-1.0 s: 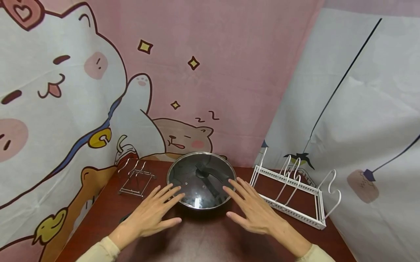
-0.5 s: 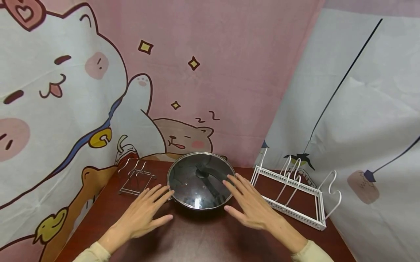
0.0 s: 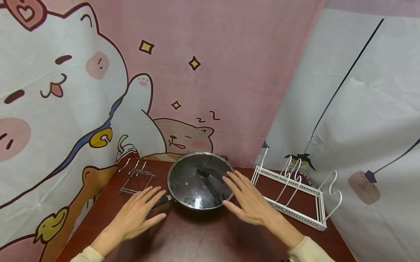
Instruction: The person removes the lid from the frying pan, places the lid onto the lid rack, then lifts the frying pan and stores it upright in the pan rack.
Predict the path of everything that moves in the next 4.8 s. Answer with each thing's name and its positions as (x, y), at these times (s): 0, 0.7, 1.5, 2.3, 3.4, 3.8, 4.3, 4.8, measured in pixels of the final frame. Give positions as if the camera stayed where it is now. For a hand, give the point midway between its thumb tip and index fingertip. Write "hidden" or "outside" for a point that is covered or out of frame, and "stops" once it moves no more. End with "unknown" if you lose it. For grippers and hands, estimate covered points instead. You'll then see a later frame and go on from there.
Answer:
left hand: (169, 203) (163, 204) (160, 206) (158, 208) (156, 208) stops
right hand: (228, 190) (226, 187) (224, 180) (220, 177) (215, 172) (214, 170) (213, 169) (212, 168)

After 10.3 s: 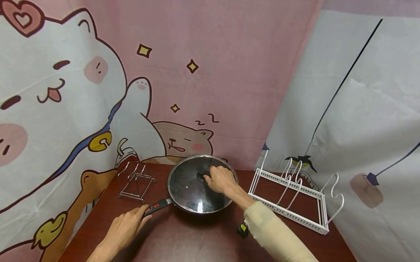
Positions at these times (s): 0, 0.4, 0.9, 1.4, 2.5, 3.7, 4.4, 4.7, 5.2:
glass pan lid with black handle: (203, 183) (204, 184) (204, 182) (204, 181) (203, 179) (202, 177) (202, 176) (202, 174) (201, 172)
right hand: (214, 179) (215, 178) (217, 178) (217, 176) (216, 172) (217, 168) (218, 167) stops

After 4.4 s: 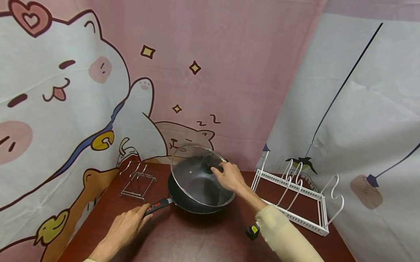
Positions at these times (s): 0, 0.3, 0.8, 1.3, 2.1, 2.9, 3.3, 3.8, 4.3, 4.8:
glass pan lid with black handle: (203, 175) (203, 174) (202, 172) (202, 171) (202, 168) (202, 166) (202, 165) (203, 164) stops

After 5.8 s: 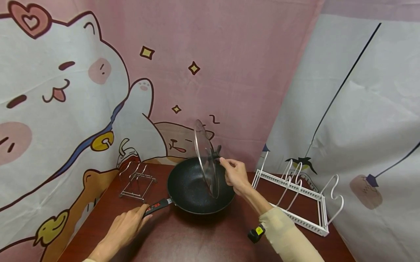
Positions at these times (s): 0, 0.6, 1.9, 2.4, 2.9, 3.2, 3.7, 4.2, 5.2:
glass pan lid with black handle: (207, 159) (209, 157) (214, 154) stops
left hand: (155, 214) (154, 214) (155, 214) (154, 214) (155, 214) (155, 214) (155, 213) (156, 211) (151, 201)
right hand: (224, 162) (226, 162) (229, 161) (229, 162) (231, 162) stops

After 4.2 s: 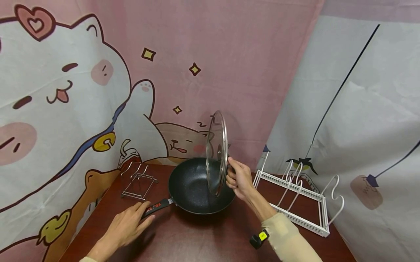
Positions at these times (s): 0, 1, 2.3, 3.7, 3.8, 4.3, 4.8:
left hand: (156, 211) (152, 200) (138, 177) (129, 167) stops

